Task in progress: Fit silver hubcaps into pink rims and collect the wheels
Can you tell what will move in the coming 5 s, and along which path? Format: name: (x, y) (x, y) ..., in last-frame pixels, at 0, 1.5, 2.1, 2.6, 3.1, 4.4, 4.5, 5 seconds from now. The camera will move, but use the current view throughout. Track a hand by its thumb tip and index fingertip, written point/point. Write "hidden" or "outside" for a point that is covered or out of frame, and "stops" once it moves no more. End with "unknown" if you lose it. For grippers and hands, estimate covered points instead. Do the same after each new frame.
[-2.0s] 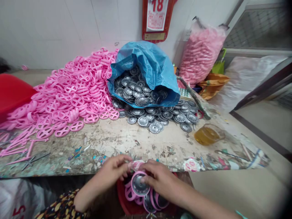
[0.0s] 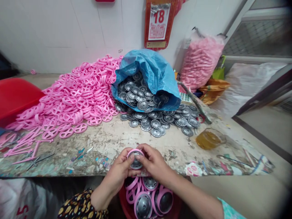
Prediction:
pink rim: (136, 159) (146, 180) (146, 180) hidden hidden hidden hidden hidden
silver hubcap: (136, 160) (146, 180) (146, 180) hidden hidden hidden hidden hidden
pink rim: (107, 117) (132, 142) (139, 160) (139, 181) stops
silver hubcap: hidden (152, 139) (138, 162) (139, 182) stops
pink rim: (94, 121) (94, 121) (94, 121) (94, 121) (96, 121) (138, 162) (137, 166) (147, 192)
silver hubcap: hidden (134, 122) (134, 122) (134, 122) (133, 123) (138, 162) (137, 167) (147, 193)
left hand: (137, 154)/(137, 152) (127, 142)/(125, 142) (138, 156)/(135, 155) (129, 144)/(129, 143) (100, 124)/(98, 123) (134, 158)/(131, 157) (136, 162)/(132, 162) (97, 134)/(95, 132)
right hand: (137, 155)/(136, 152) (152, 136)/(151, 136) (140, 157)/(137, 156) (144, 156)/(142, 153) (134, 125)/(132, 125) (138, 158)/(136, 156) (138, 162)/(137, 161) (151, 189)/(143, 185)

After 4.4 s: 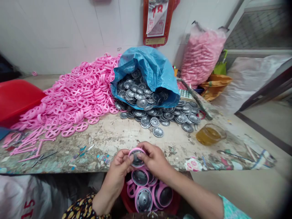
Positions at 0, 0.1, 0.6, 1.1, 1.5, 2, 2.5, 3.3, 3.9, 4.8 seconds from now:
pink rim: (137, 158) (137, 162) (147, 187) (151, 186) (151, 186) (151, 186) (151, 186) hidden hidden hidden
silver hubcap: (137, 158) (137, 163) (147, 188) (152, 187) (152, 187) (152, 187) (152, 187) hidden hidden hidden
pink rim: (82, 127) (82, 127) (82, 127) (95, 127) (114, 138) (135, 155) (141, 169) (141, 185) stops
silver hubcap: (158, 132) (158, 132) (158, 132) (157, 131) (161, 128) (135, 157) (141, 170) (142, 187) stops
pink rim: hidden hidden hidden hidden hidden hidden hidden (94, 123) (133, 143) (138, 159)
silver hubcap: hidden hidden hidden hidden hidden hidden hidden (153, 129) (138, 141) (138, 160)
left hand: (133, 155)/(130, 154) (136, 158)/(131, 158) (97, 132)/(96, 131) (96, 131)/(94, 133) (116, 142)/(114, 138) (136, 153)/(136, 150) (143, 166)/(142, 165) (100, 124)/(99, 124) (130, 142)/(129, 142) (143, 167)/(137, 158)
right hand: (138, 155)/(136, 153) (138, 158)/(137, 157) (151, 184)/(143, 181) (156, 134)/(158, 129) (163, 132)/(159, 129) (140, 152)/(140, 149) (141, 164)/(142, 165) (153, 135)/(151, 131) (145, 147)/(138, 141) (140, 157)/(138, 155)

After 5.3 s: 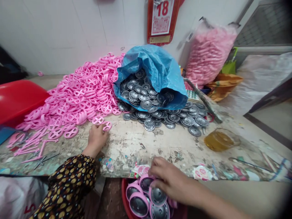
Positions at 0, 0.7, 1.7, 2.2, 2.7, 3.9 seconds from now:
pink rim: (106, 126) (130, 139) (154, 198) (158, 192) hidden hidden
silver hubcap: (149, 127) (143, 133) (154, 199) (158, 193) hidden hidden
left hand: (106, 129)/(105, 126) (125, 138)/(124, 138) (127, 181)/(127, 183) (131, 193)/(123, 177) (133, 199)/(126, 181) (156, 201)/(149, 189)
right hand: (155, 177)/(152, 176) (148, 133)/(145, 131) (156, 191)/(149, 186) (183, 186)/(182, 180) (172, 186)/(172, 182) unknown

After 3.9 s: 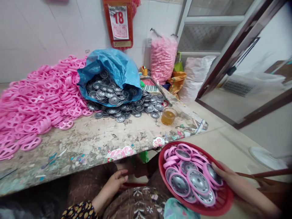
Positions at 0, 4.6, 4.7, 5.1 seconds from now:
red perforated basket: hidden (75, 152) (76, 152) (85, 181)

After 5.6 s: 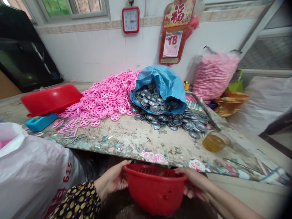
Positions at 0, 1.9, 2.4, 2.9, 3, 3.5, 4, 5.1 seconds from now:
red perforated basket: (155, 187) (148, 171) (149, 170) hidden hidden hidden hidden hidden
bunch of pink rims: hidden hidden hidden (107, 106) (107, 106) (105, 108) (107, 109) (127, 122)
left hand: (131, 163)/(131, 170) (128, 168)/(130, 163) (126, 173)/(129, 164) (94, 117)/(92, 115) (82, 113)/(78, 110) (86, 104)/(79, 103) (96, 103)/(90, 104) (119, 112)/(118, 111)

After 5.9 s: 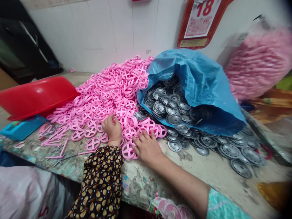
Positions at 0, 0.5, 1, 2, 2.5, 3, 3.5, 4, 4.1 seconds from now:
thin pink stick: (86, 153) (86, 153) (86, 153) (98, 158) (57, 131) hidden hidden hidden hidden
left hand: (115, 118)/(115, 115) (90, 122)/(89, 119) (111, 129)/(104, 128) (100, 154)/(99, 155) (73, 131)/(62, 128) unknown
right hand: (132, 146)/(133, 136) (132, 149)/(131, 139) (128, 162)/(128, 149) (134, 159)/(134, 150) (134, 159)/(134, 150) (132, 157)/(132, 151) (136, 157)/(135, 148) (148, 141)/(146, 133) (152, 131)/(152, 124)

